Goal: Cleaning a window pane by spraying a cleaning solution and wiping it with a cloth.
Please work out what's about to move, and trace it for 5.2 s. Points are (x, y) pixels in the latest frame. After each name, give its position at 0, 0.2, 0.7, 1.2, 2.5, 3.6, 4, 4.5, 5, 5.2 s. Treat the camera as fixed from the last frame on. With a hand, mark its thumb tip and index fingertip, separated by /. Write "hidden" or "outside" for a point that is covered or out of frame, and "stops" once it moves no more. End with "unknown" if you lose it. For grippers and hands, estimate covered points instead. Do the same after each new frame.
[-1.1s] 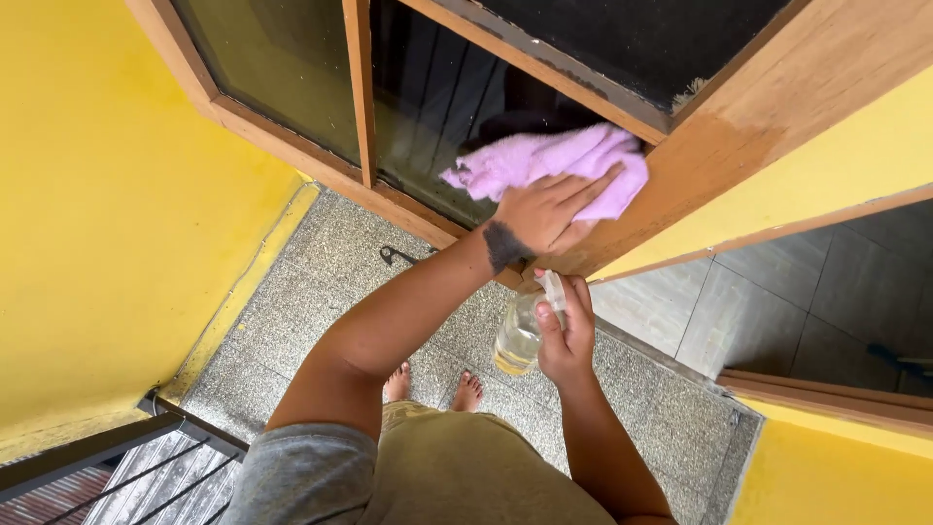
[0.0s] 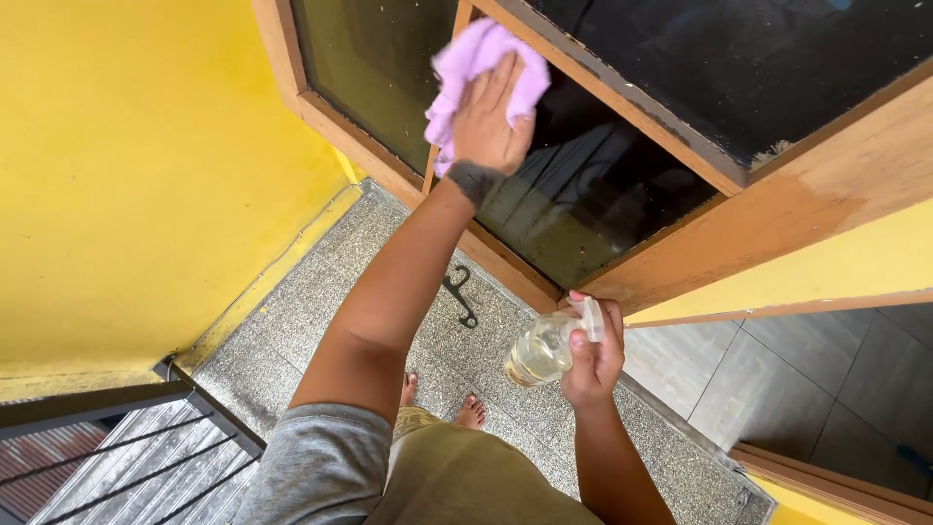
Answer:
purple cleaning cloth: (481, 80) (478, 82) (451, 187) (470, 242) (489, 273) (487, 270) (459, 252) (551, 317) (655, 234) (635, 232)
clear spray bottle: (551, 344) (556, 344) (550, 355) (544, 366) (588, 377) (584, 384) (571, 380) (592, 397) (599, 392) (595, 388)
left hand: (526, 111)/(519, 59) (521, 108)/(507, 54) (486, 194)/(459, 162) (471, 255)/(480, 231) (485, 278)/(486, 263) (511, 301)/(515, 283) (466, 256)/(464, 242) (550, 313)/(564, 305) (652, 258)/(655, 295) (636, 256)/(636, 301)
right hand: (579, 334)/(571, 301) (588, 335)/(583, 298) (579, 342)/(574, 305) (570, 356)/(563, 318) (622, 373)/(619, 335) (616, 377)/(610, 340) (601, 372)/(596, 334) (638, 401)/(634, 359) (643, 393)/(639, 349) (638, 390)/(638, 349)

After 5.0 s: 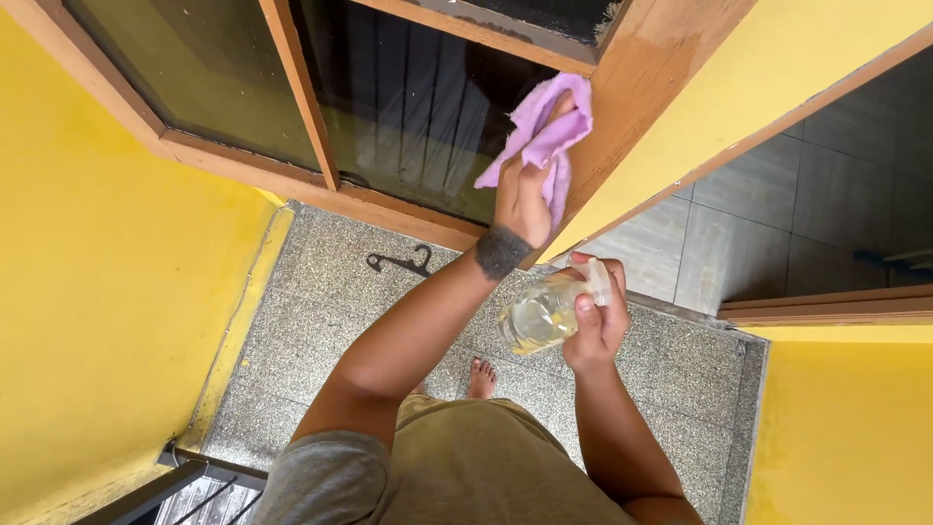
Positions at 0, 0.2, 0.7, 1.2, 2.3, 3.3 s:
purple cleaning cloth: (542, 141) (529, 147) (526, 144) (498, 201) (358, 96) (283, 43)
clear spray bottle: (551, 309) (546, 307) (519, 304) (522, 296) (504, 295) (492, 297)
left hand: (546, 165)/(565, 199) (537, 170)/(556, 212) (524, 179)/(557, 167) (500, 223)/(526, 205) (340, 72)/(307, 7) (334, 61)/(329, 92)
right hand: (588, 294)/(574, 255) (582, 293)/(573, 256) (556, 290)/(547, 251) (555, 280)/(542, 241) (534, 268)/(514, 238) (514, 271)/(490, 244)

